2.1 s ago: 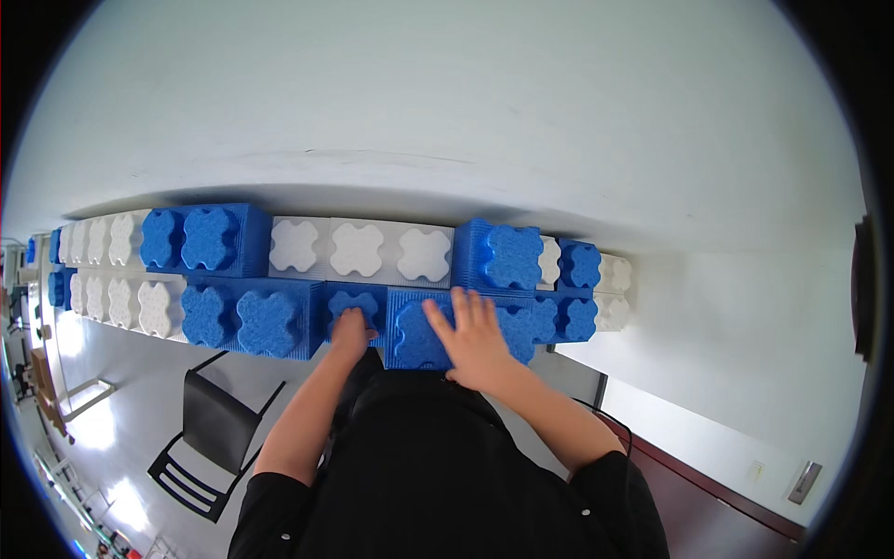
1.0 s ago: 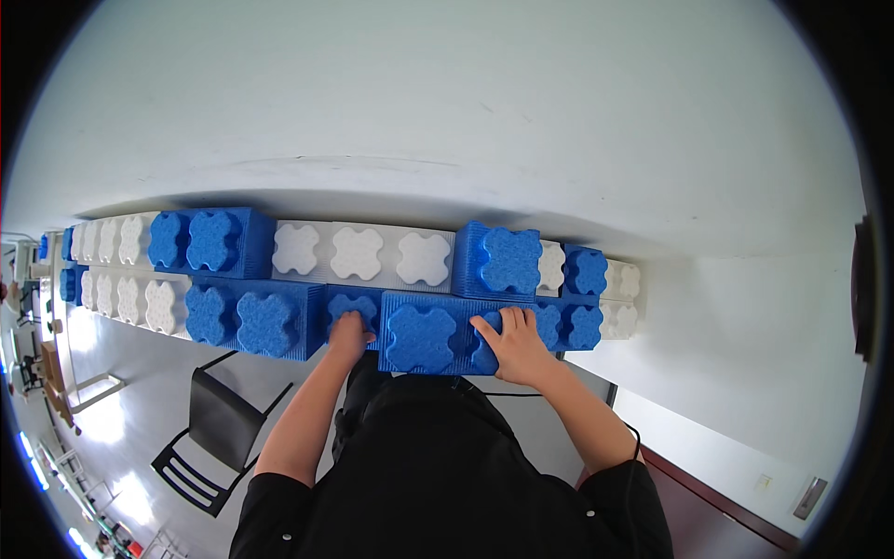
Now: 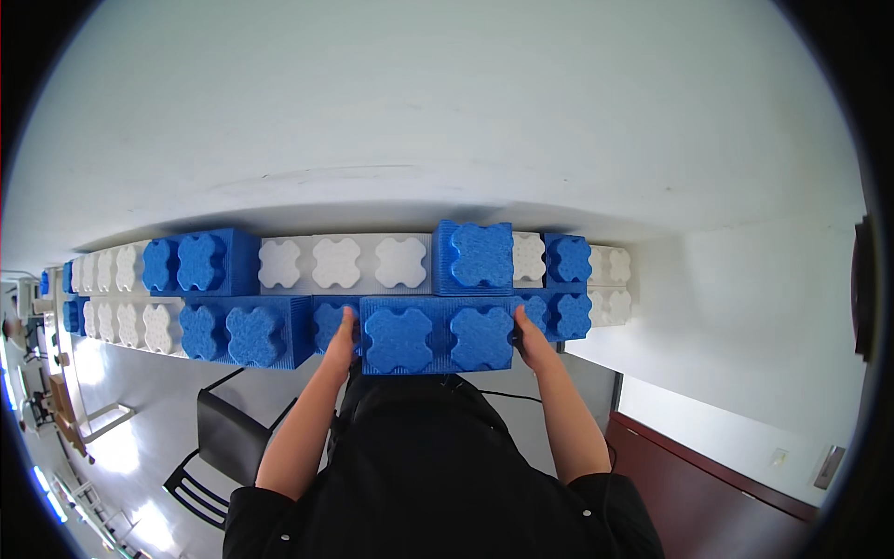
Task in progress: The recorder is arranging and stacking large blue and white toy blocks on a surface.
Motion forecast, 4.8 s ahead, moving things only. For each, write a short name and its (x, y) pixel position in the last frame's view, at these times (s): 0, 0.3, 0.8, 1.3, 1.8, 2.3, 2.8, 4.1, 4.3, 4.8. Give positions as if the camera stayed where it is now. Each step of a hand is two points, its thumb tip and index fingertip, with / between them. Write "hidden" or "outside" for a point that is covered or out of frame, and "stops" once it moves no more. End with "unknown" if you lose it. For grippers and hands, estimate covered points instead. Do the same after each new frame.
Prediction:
left hand: (346, 308)/(361, 321) (353, 311)/(359, 321) (347, 319)/(350, 323) (350, 318)/(351, 321) (394, 376)/(419, 307) (389, 365)/(420, 306) (357, 336)/(345, 329) (360, 344)/(353, 333) (371, 307)/(368, 300) (481, 378)/(509, 326)
right hand: (512, 307)/(498, 314) (506, 311)/(497, 317) (504, 315)/(491, 315) (506, 317)/(500, 316) (475, 360)/(448, 305) (474, 359)/(449, 311) (396, 378)/(383, 307) (423, 357)/(406, 317) (525, 315)/(528, 310) (490, 310)/(499, 284)

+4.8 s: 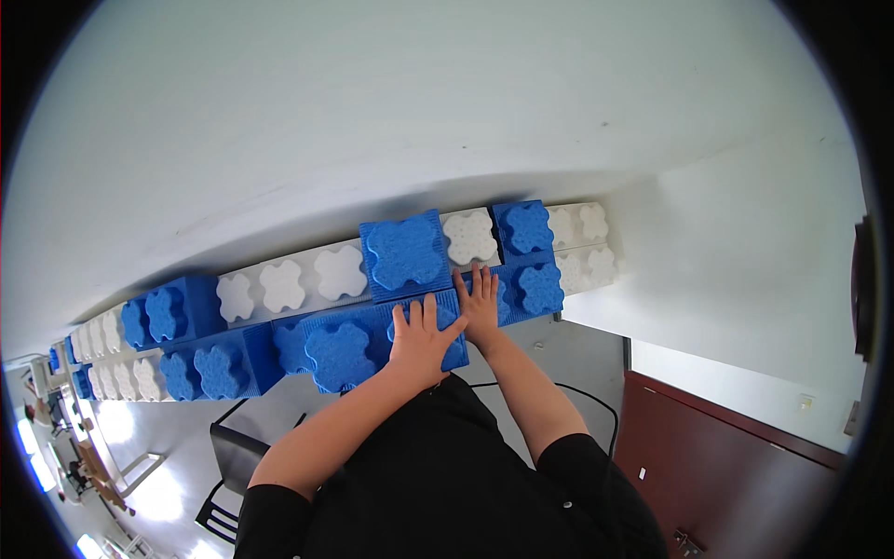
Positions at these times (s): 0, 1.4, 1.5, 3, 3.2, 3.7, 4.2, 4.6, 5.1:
blue two-stud block: (384, 342) (380, 343) (386, 341) (400, 340) (397, 341) (397, 340) (387, 340) (383, 350) (285, 349)
left hand: (445, 374)/(463, 316) (321, 359)/(308, 348) (326, 359)/(311, 346) (331, 363)/(323, 343) (331, 365)/(323, 343) (334, 363)/(324, 344) (333, 363)/(326, 339) stops
right hand: (453, 298)/(456, 270) (349, 381)/(333, 331) (349, 384)/(317, 334) (450, 355)/(396, 311) (451, 356)/(399, 316) (440, 371)/(397, 314) (368, 379)/(319, 326) (384, 384)/(338, 330) (330, 399)/(270, 305)

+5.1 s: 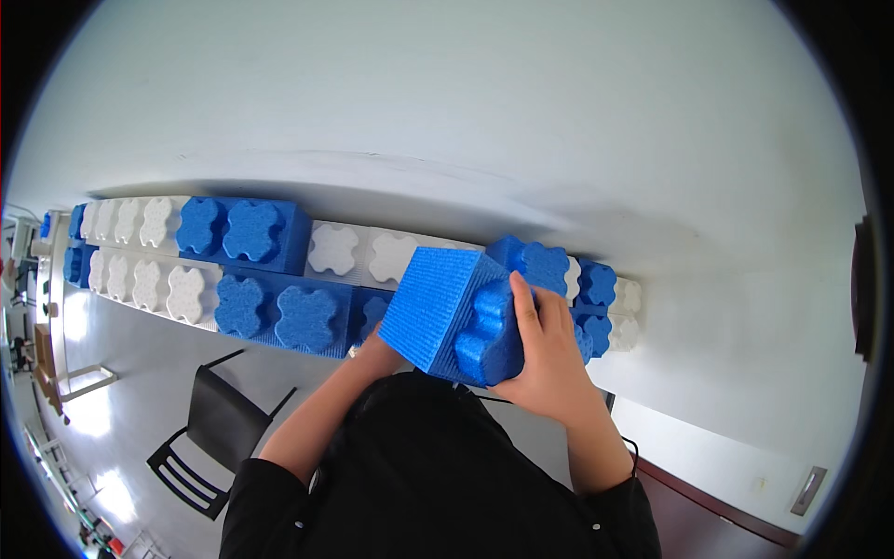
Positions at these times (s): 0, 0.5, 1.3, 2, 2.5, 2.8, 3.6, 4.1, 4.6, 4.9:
blue two-stud block: (478, 317) (371, 239) (357, 239) (366, 247) stops
blue single-stud block: (532, 267) (532, 267) (532, 267) (532, 267) (532, 267) (532, 267) (530, 277) (599, 315) (638, 376) (643, 313)
left hand: (412, 342)/(416, 320) (325, 317)/(289, 282) (316, 305)/(291, 268) (335, 283)/(315, 238) (339, 276)/(304, 231) (392, 309)/(394, 281) (484, 351)/(456, 293) (483, 352)/(474, 297) (475, 350)/(494, 321) (474, 357)/(485, 319)
right hand: (491, 374)/(513, 274) (351, 275)/(324, 186) (343, 248)/(354, 196) (388, 246)/(401, 214) (523, 341)/(542, 320) (541, 314)/(568, 285) (532, 301)/(522, 243) (600, 352)/(642, 301) (632, 383)/(677, 375) (635, 315)/(673, 312)

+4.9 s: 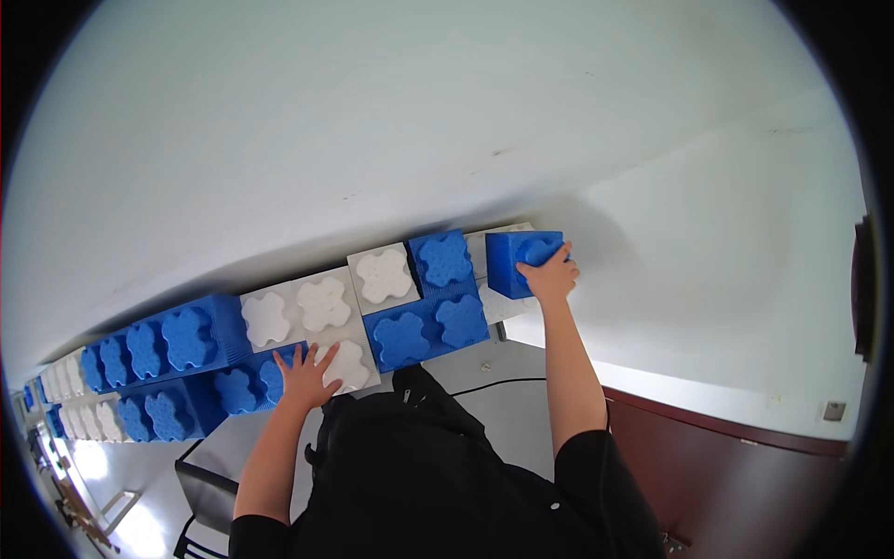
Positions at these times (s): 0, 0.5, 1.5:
blue single-stud block: (527, 263) (497, 248) (500, 255)
right hand: (519, 268)/(572, 244) (480, 255)/(523, 223) (486, 262)/(531, 229)

